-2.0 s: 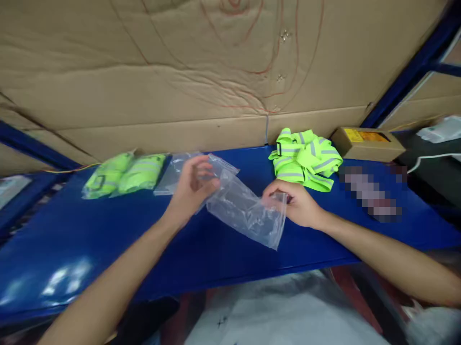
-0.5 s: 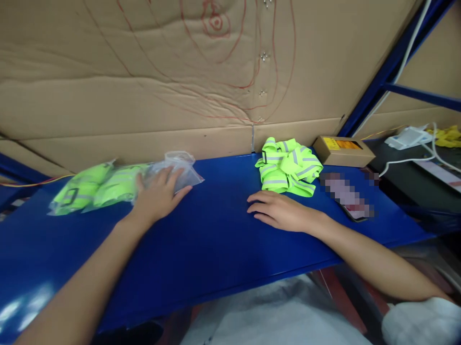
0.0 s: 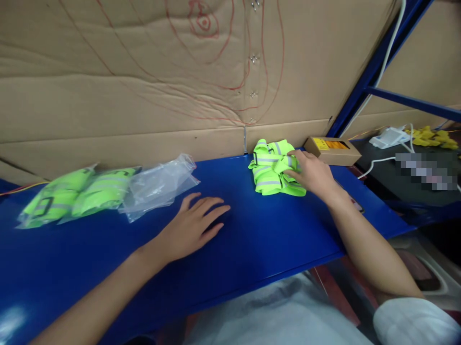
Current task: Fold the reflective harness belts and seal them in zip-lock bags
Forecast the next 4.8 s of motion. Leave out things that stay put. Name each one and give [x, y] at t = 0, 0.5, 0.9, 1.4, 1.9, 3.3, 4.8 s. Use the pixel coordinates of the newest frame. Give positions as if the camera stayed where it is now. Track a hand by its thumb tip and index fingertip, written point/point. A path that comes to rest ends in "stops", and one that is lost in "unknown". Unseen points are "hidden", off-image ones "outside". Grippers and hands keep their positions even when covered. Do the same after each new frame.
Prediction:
neon reflective harness belt: [284, 163] [284, 176] [243, 211] [197, 192] [227, 217] [210, 212] hidden
neon reflective harness belt: [270, 182] [270, 182] [274, 192] [263, 173] stops
left hand: [219, 222]/[229, 208] [219, 226]/[228, 206] [222, 240]/[226, 211] [141, 167]/[145, 172] [183, 194]/[181, 180] [204, 233]/[200, 242] unknown
right hand: [289, 170]/[290, 154] [292, 171]/[295, 152] [237, 257]/[216, 231] [253, 202]/[249, 182] [259, 179]/[248, 197] [234, 271]/[227, 198] [255, 197]/[249, 185]

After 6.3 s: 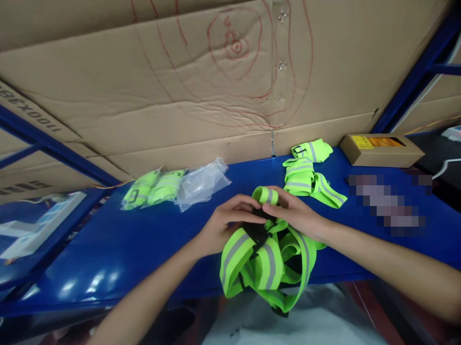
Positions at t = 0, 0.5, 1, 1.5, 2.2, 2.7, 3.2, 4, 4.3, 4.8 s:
neon reflective harness belt: [267, 251] [268, 248] [270, 243] [271, 238] [274, 235] [271, 236] [276, 231] [211, 172] [213, 145] [214, 164]
left hand: [254, 229]/[266, 223] [264, 226]/[254, 236] [257, 216]/[261, 221] [261, 236]/[259, 220] [256, 232]/[252, 220] [255, 228]/[255, 215] [241, 210]/[245, 198] unknown
right hand: [262, 204]/[257, 193] [271, 207]/[271, 199] [264, 229]/[256, 202] [265, 238]/[257, 218] [276, 235]/[258, 215] [276, 231]/[261, 211] [277, 220]/[274, 192] [383, 67]/[383, 68] [376, 62]/[373, 59] [410, 31]/[400, 33]

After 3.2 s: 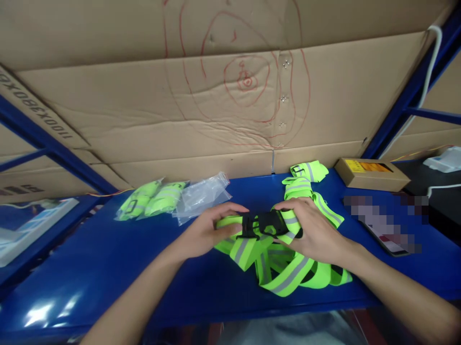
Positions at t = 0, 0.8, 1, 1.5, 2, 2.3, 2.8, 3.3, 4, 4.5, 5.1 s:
neon reflective harness belt: [277, 249] [215, 186] [223, 163] [225, 181] [268, 216] [273, 214] [278, 212] [242, 177] [237, 179] [251, 190] [259, 185]
right hand: [278, 238]/[276, 210] [367, 109]/[368, 110] [361, 104]/[359, 102] [385, 86]/[378, 86] [368, 84]/[369, 79] [344, 98]/[349, 93] [350, 104]/[346, 100] [442, 58]/[455, 40] [417, 78]/[441, 71] [271, 97]/[277, 87] [251, 75]/[258, 81]

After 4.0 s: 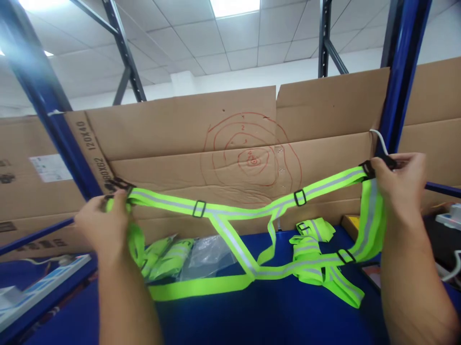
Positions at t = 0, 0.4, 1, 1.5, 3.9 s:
neon reflective harness belt: [245, 241] [256, 254] [262, 250] [256, 249] [255, 321]
left hand: [128, 190]/[118, 201] [227, 179]/[219, 189] [258, 184]/[246, 191] [255, 189]/[238, 187] outside
right hand: [371, 162]/[385, 158] [268, 181]/[271, 175] [254, 175]/[259, 174] [245, 187]/[239, 192] [262, 243]/[250, 233]

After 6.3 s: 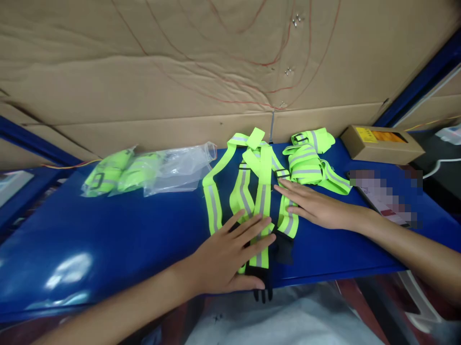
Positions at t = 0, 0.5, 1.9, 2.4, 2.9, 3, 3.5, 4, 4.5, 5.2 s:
neon reflective harness belt: [252, 199] [254, 198] [224, 152] [236, 166] [254, 187] [258, 193] [248, 186] [244, 188] [250, 189] [251, 188]
left hand: [264, 291]/[278, 238] [258, 322]/[273, 262] unknown
right hand: [291, 211]/[276, 187] [290, 259]/[268, 223] [332, 276]/[308, 253] unknown

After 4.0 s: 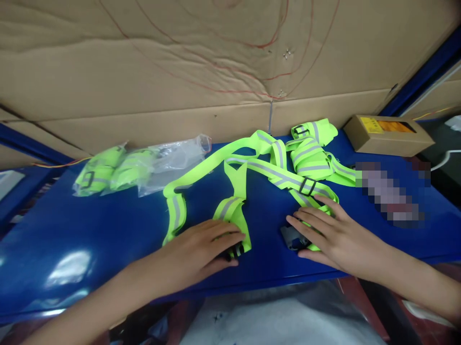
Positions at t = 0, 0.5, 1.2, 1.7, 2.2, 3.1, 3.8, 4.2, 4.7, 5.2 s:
neon reflective harness belt: [241, 184] [247, 185] [248, 184] [250, 190] [250, 191] [254, 190] [253, 190] [253, 190] [246, 190] [247, 191]
left hand: [233, 262]/[248, 241] [263, 238]/[257, 213] [258, 247]/[266, 198] [264, 230]/[277, 195] [267, 235]/[281, 199] [271, 240]/[277, 203] [258, 224]/[268, 211] [262, 219]/[267, 200] [253, 195]/[255, 182] [252, 196]/[252, 182]
right hand: [298, 251]/[288, 221] [279, 254]/[281, 216] [278, 248]/[276, 215] [285, 223]/[311, 235] [285, 218]/[310, 229] [290, 224]/[285, 221] [285, 226]/[271, 214] [291, 213]/[286, 209] [308, 206]/[285, 193] [311, 208]/[289, 191]

